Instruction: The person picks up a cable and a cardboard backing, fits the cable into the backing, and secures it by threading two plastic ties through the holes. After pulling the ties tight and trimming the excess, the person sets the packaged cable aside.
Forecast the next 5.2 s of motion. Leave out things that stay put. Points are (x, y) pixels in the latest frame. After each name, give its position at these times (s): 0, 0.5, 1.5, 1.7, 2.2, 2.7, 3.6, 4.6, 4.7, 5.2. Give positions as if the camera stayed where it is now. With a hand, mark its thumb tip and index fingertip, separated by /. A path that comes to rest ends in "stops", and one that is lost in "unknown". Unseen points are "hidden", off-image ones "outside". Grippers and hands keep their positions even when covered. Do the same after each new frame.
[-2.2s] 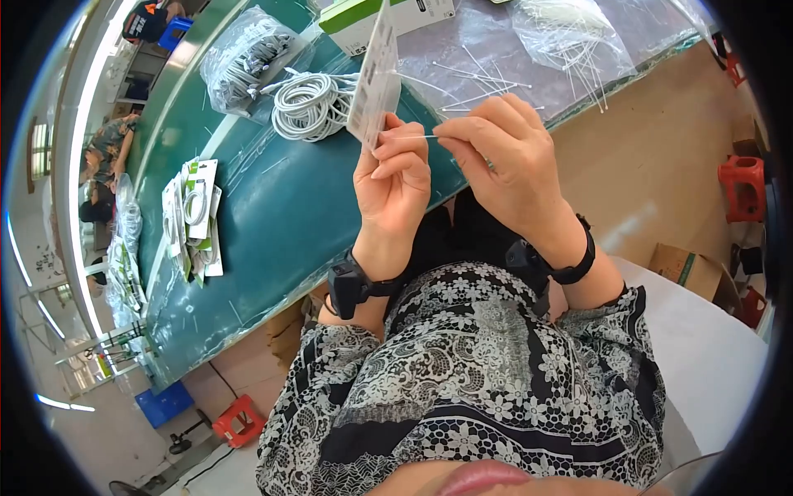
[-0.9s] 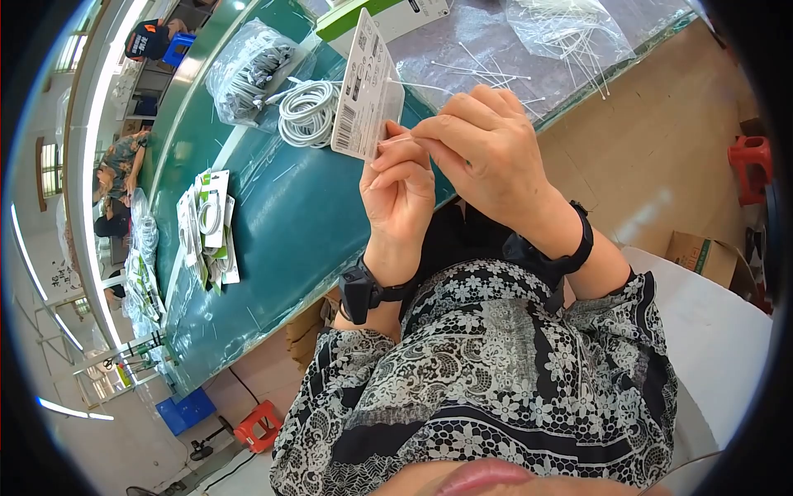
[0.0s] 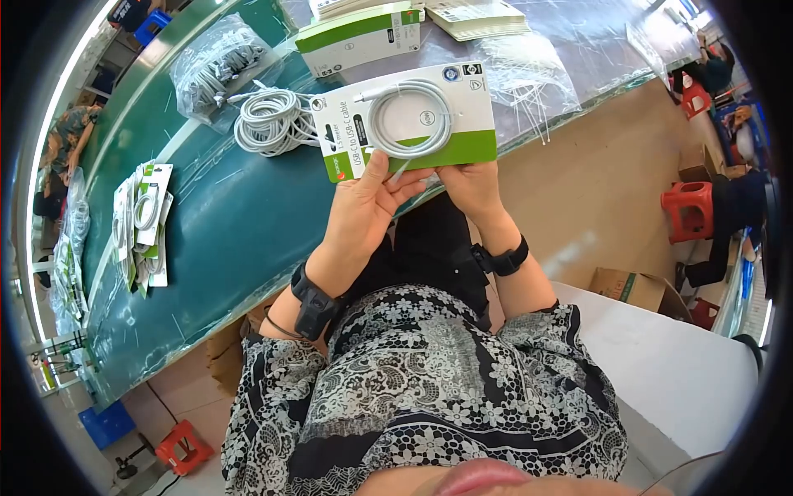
green and white backing card: (404, 122) (388, 125) (453, 210) (450, 210) (410, 179) (372, 149) (386, 161) (404, 154) (403, 155) (399, 149)
coiled white USB cable: (409, 120) (410, 126) hidden hidden (442, 182) (407, 145) (421, 164) (421, 154) (421, 154) (413, 153)
white plastic tie: (399, 171) (402, 175) (424, 133) (424, 132) (422, 207) (408, 179) (414, 207) hidden hidden hidden
left hand: (375, 150)/(396, 136) (379, 165)/(381, 142) (404, 213)/(414, 189) (401, 215)/(413, 193) (397, 210)/(391, 181) (368, 186)/(356, 161) (382, 201)/(373, 171) (383, 179)/(390, 160) (391, 181)/(395, 161) (411, 181)/(402, 162)
right hand: (429, 157)/(428, 138) (425, 182)/(423, 175) (430, 196)/(419, 180) (453, 183)/(417, 172) (429, 206)/(435, 183) (426, 178)/(424, 169) (424, 199)/(434, 177) (454, 149)/(496, 108) (446, 152)/(498, 106) (432, 155)/(483, 111)

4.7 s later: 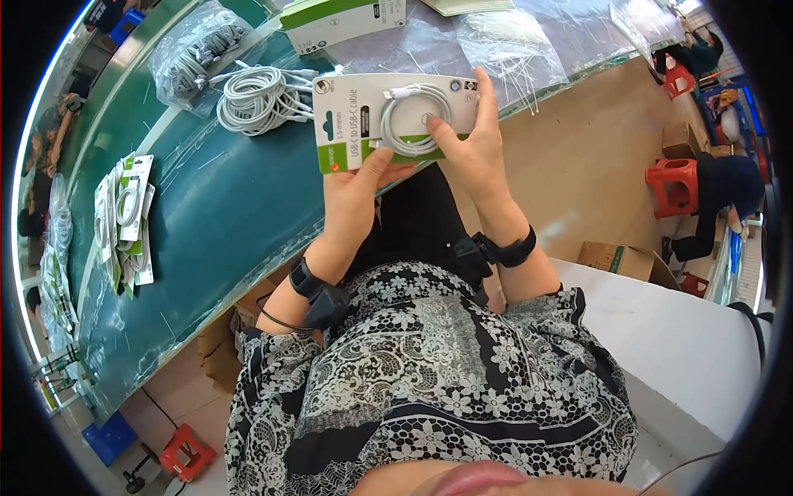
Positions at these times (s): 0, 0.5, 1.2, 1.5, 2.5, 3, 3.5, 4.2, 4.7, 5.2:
green and white backing card: (396, 122) (391, 117) (405, 134) (404, 144) (381, 115) (378, 102) (374, 101) (365, 107) (385, 125) (389, 145)
coiled white USB cable: (415, 120) (406, 120) (414, 138) (414, 147) (398, 133) (397, 121) (392, 121) (384, 123) (383, 132) (397, 154)
left hand: (385, 148)/(388, 129) (404, 148)/(394, 130) (396, 157)/(400, 143) (396, 166)/(401, 150) (377, 138)/(373, 117) (361, 133)/(375, 123) (356, 129)/(373, 121) (363, 139)/(371, 129) (383, 147)/(386, 136) (381, 156)/(385, 146)
right hand: (440, 118)/(490, 73) (426, 122)/(475, 78) (414, 157)/(418, 118) (402, 170)/(394, 124) (421, 134)/(430, 122) (398, 154)/(402, 140) (393, 151)/(392, 139) (386, 147)/(382, 136) (371, 126)/(379, 115) (375, 130)/(376, 119)

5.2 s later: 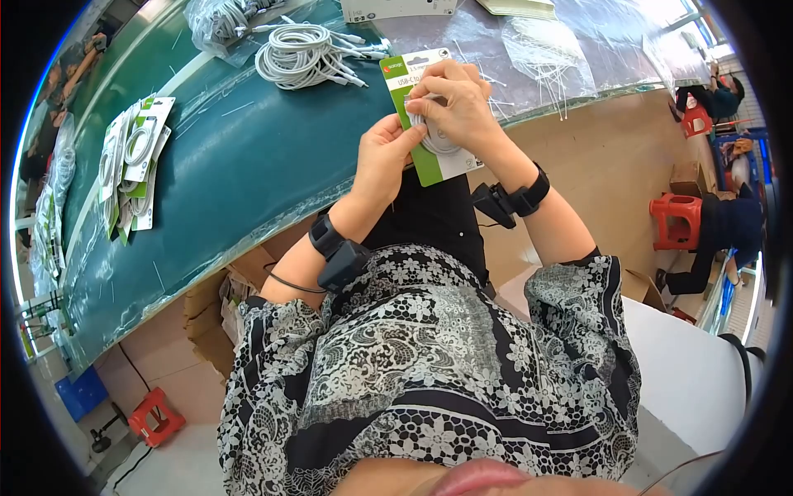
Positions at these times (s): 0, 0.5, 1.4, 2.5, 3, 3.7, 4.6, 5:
green and white backing card: (430, 118) (454, 121) (411, 83) (372, 101) (385, 65) (422, 49) (436, 49) (461, 57)
coiled white USB cable: (436, 128) (461, 138) (425, 111) (378, 120) (390, 70) hidden hidden (459, 68)
white plastic tie: hidden hidden hidden (471, 82) (457, 36) (475, 90) (475, 96) (464, 111)
left hand: (421, 126)/(425, 119) (426, 133)/(440, 125) (432, 128)/(431, 110) (389, 137)/(391, 123) (403, 85)/(404, 71) (428, 76)/(436, 83) (438, 82)/(444, 90) (455, 78)/(466, 73)
right hand: (419, 101)/(422, 91) (456, 120)/(432, 113) (447, 117)/(453, 90) (485, 82)/(495, 82) (477, 45)/(479, 42) (497, 121)/(501, 106) (504, 109)/(507, 100) (492, 110)/(494, 91)

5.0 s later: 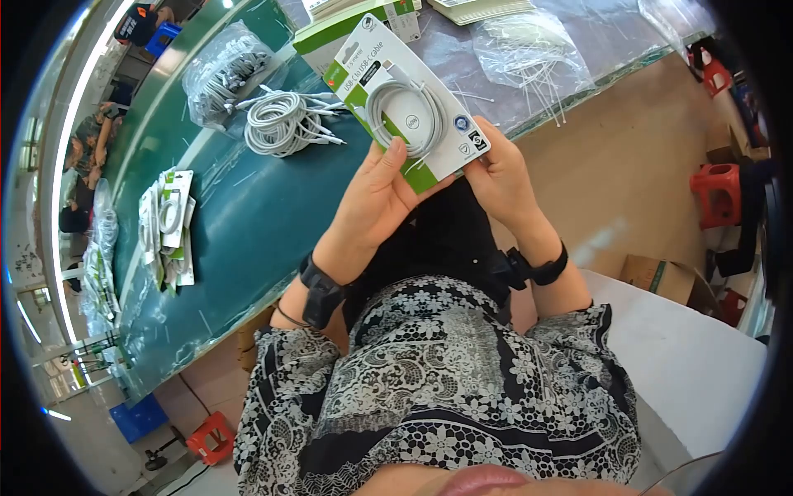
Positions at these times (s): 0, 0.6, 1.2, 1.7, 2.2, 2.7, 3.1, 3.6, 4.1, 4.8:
green and white backing card: (404, 105) (395, 99) (383, 105) (381, 103) (382, 102) (482, 210) (494, 243) (494, 249) (495, 254) (476, 260)
white plastic tie: (423, 161) (446, 183) (429, 176) (438, 172) (425, 162) hidden hidden hidden hidden hidden
left hand: (397, 135)/(417, 118) (415, 151)/(399, 123) (402, 149)/(388, 125) (404, 159)/(393, 132) (405, 158)/(392, 131) (409, 187)/(413, 172) (418, 205)/(415, 189) (419, 215)/(414, 197) (419, 216)/(417, 199) (420, 218)/(409, 192)
right hand: (454, 150)/(448, 131) (464, 136)/(460, 101) (438, 144)/(442, 120) (433, 167)/(430, 154) (438, 166)/(438, 161) (436, 200)/(436, 153) (478, 288)/(472, 256) (489, 279)/(485, 255) (489, 284)/(487, 260) (479, 219)/(456, 200)

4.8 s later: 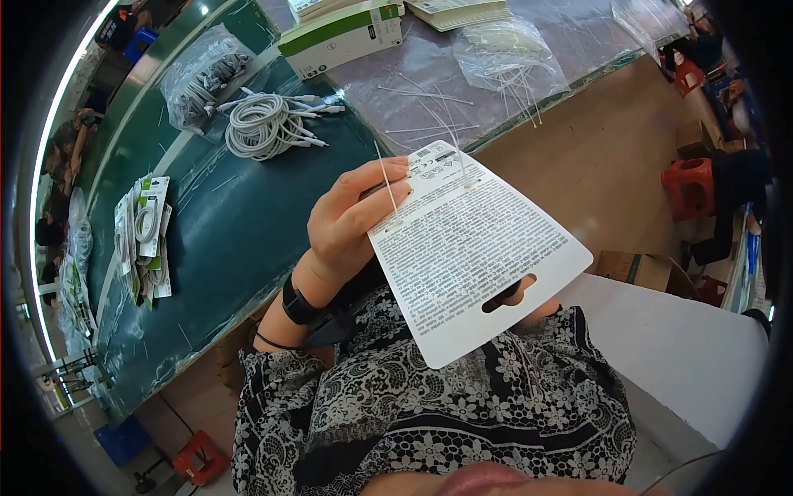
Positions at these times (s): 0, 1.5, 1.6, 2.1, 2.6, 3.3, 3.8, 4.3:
green and white backing card: (471, 250) (353, 98) (356, 92) (370, 98) (408, 132) (467, 191) (364, 115) (393, 141)
coiled white USB cable: hidden (377, 127) (380, 128) (390, 133) hidden hidden (383, 145) (395, 159)
white plastic tie: hidden (399, 157) (398, 159) (394, 162) (393, 164) (400, 179) (404, 189) (399, 206)
left hand: (415, 212)/(407, 184) (374, 155)/(353, 127) (377, 159)/(356, 128) (381, 165)/(359, 136) unknown
right hand: (470, 212)/(446, 195) (417, 162)/(414, 154) (417, 163)/(414, 154) (415, 168)/(411, 159) (415, 172)/(412, 164) (428, 211)/(421, 173) (440, 179)/(445, 135) (413, 196)/(425, 152)

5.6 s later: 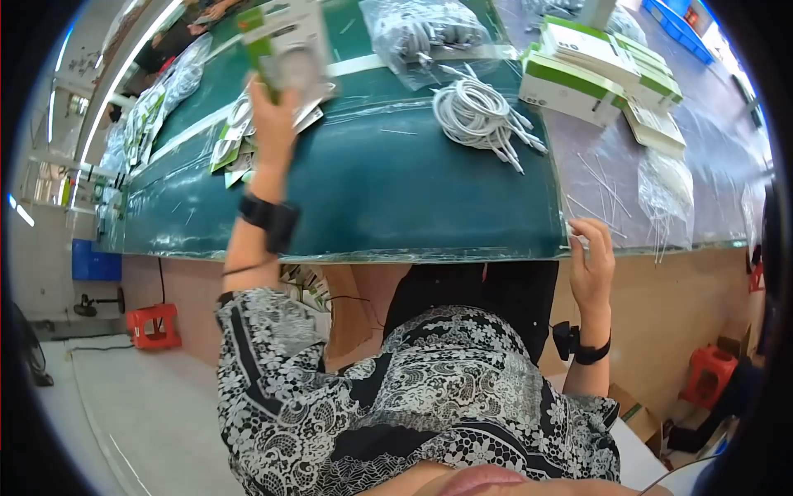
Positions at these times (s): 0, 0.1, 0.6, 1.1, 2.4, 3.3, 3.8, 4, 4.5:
green and white backing card: (287, 52) (259, 59) (277, 92) stops
coiled white USB cable: (297, 68) (260, 74) (274, 95) stops
coiled white USB cable: hidden hidden hidden (472, 101) (609, 211) (639, 232) (624, 203) (609, 217) (605, 223)
green and white backing card: (570, 91) (570, 91) (570, 91) (570, 91) (570, 91) (581, 95) (588, 190) (590, 204) (600, 225)
left hand: (290, 87)/(260, 69) (254, 87)/(232, 63) (353, 60)/(350, 44) (477, 83)/(476, 78) (615, 186)/(629, 188) (575, 62)/(565, 53) (592, 145)/(585, 153) (580, 149)/(581, 165) (588, 213)/(595, 213)
right hand: (574, 233)/(574, 220) (576, 244)/(575, 233) (566, 254)/(562, 247) (578, 266)/(580, 260) (644, 239)/(595, 213) (643, 238)/(629, 219) (597, 226)/(611, 207) (590, 247)/(604, 223) (586, 255)/(594, 225)

